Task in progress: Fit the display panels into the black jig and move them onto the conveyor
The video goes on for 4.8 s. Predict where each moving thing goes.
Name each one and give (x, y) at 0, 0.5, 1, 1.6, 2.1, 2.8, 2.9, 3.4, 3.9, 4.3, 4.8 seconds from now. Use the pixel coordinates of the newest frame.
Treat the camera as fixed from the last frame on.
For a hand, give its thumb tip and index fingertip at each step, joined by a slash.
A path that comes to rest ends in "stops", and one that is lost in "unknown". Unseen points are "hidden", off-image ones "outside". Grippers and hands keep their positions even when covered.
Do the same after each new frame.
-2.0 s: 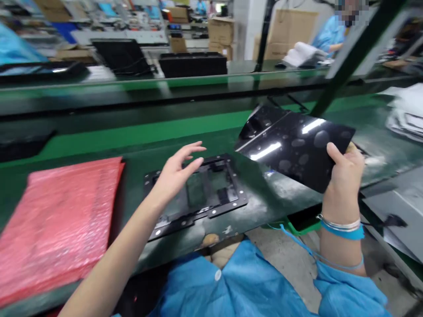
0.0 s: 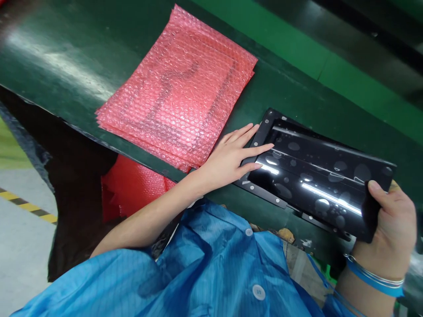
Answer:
glossy black display panel: (321, 180) (320, 175) (318, 173) (331, 171) (360, 182) (415, 174) outside outside outside outside outside
left hand: (263, 166)/(272, 147) (260, 168)/(271, 150) (259, 165)/(268, 150) (330, 232)/(336, 212) (324, 150)/(324, 136) (314, 98)/(285, 118) (315, 87)/(285, 112) (317, 80)/(296, 108) (343, 108)/(327, 142) (343, 130)/(330, 143) (334, 140)/(333, 130)
right hand: (363, 182)/(370, 180) (361, 180)/(367, 176) (374, 163)/(379, 182) (342, 158)/(366, 167) (370, 156)/(366, 161) outside/(385, 172) outside/(383, 165) (393, 165)/(375, 174) (392, 166)/(391, 174) (400, 167)/(400, 175) (396, 167)/(396, 172)

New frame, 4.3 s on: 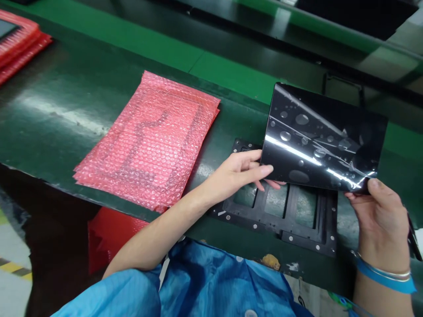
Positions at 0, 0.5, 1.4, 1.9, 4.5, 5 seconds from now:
glossy black display panel: (324, 139) (318, 133) outside (149, 34) stops
thin black plastic bezel: (344, 92) (344, 92) (317, 84) (310, 82) (277, 193) (277, 193)
left hand: (282, 169)/(283, 174) (282, 175)/(284, 162) (226, 121)/(243, 124) (236, 136)/(249, 148) unknown
right hand: (359, 181)/(364, 187) (357, 180)/(361, 184) (319, 95)/(322, 106) (274, 82)/(279, 81) (338, 214)/(319, 208) (318, 213)/(311, 202)

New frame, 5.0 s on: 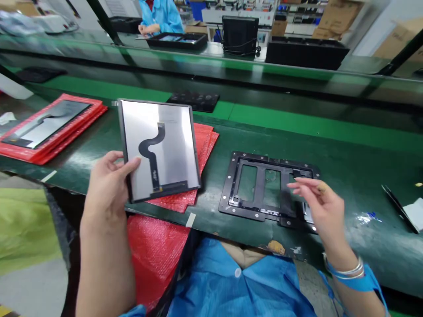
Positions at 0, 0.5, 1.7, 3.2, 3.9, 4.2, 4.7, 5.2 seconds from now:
glossy black display panel: (159, 150) (270, 154) (258, 181) (267, 182) (279, 181) (285, 179) (292, 176) (272, 153)
left hand: (150, 155)/(137, 158) (222, 170)/(224, 146) (241, 190)/(237, 162) (272, 212)/(280, 193) (289, 186)/(294, 173) (283, 164)/(280, 155) (249, 144)/(241, 153) (228, 131)/(226, 142)
right hand: (296, 188)/(291, 183) (306, 181)/(299, 166) (307, 181)/(313, 177) (313, 162)/(327, 174) (314, 161)/(321, 171) (314, 157)/(318, 166) (326, 153)/(319, 171) (308, 163)/(301, 170)

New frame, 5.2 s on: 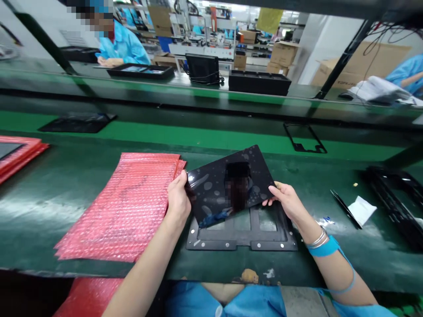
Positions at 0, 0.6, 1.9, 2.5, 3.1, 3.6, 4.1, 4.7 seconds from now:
glossy black display panel: (229, 186) (242, 167) (202, 139) stops
glossy black display panel: hidden hidden hidden hidden hidden (147, 205) (156, 198) (153, 198)
thin black plastic bezel: (305, 137) (305, 137) (263, 132) (237, 214) (234, 217) stops
pink bubble wrap sheet: (122, 206) (122, 206) (122, 206) (125, 208) (119, 209) (110, 253) outside outside
left hand: (191, 166)/(193, 175) (220, 186)/(221, 186) (190, 178)/(197, 176) (130, 209)/(127, 215) (122, 213)/(121, 220) unknown
right hand: (267, 186)/(266, 192) (279, 178)/(279, 183) (265, 142)/(269, 138) (285, 237)/(267, 229) (271, 212)/(266, 205) unknown

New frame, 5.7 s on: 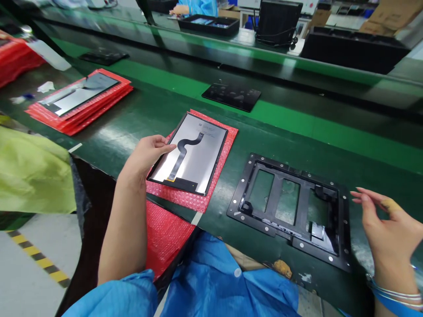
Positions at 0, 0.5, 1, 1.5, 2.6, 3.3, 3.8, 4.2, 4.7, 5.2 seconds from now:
glossy black display panel: (189, 153) (212, 150) (369, 139) (317, 206) (310, 207) (302, 206) (297, 204) (286, 197) (281, 197) (291, 196)
left hand: (180, 147)/(169, 147) (204, 159)/(198, 147) (253, 164)/(257, 140) (257, 191)/(255, 161) (256, 198)/(261, 179) (255, 199)/(261, 180) (254, 195)/(259, 177) (304, 237)/(318, 222) (330, 271)/(335, 240) (304, 180)/(302, 168)

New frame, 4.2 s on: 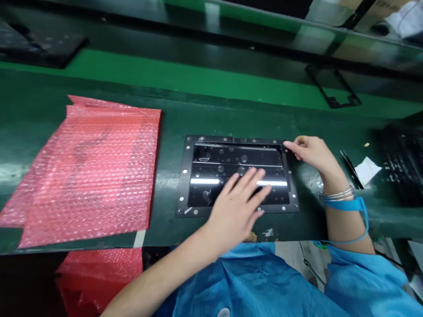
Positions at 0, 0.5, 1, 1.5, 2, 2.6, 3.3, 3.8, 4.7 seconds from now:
glossy black display panel: (238, 174) (242, 173) (261, 170) (260, 164) (228, 139) (232, 134) (215, 74) (164, 32) (140, 60)
thin black plastic bezel: (332, 86) (332, 86) (332, 86) (332, 86) (332, 86) (332, 86) (332, 86) (332, 86) (240, 135)
left hand: (259, 207)/(268, 187) (286, 223)/(285, 195) (248, 152)/(245, 140) (209, 131)/(203, 125) (162, 124)/(171, 130) (176, 119)/(178, 129) (190, 134)/(184, 130) (143, 123)/(164, 128) (117, 155)/(108, 142)
right hand: (283, 144)/(295, 154) (271, 143)/(288, 152) (288, 135)/(290, 144) (298, 132)/(294, 154) (286, 137)/(273, 157) (281, 143)/(277, 149) (276, 111)/(275, 120) (221, 66)/(222, 75) (275, 164)/(262, 147)

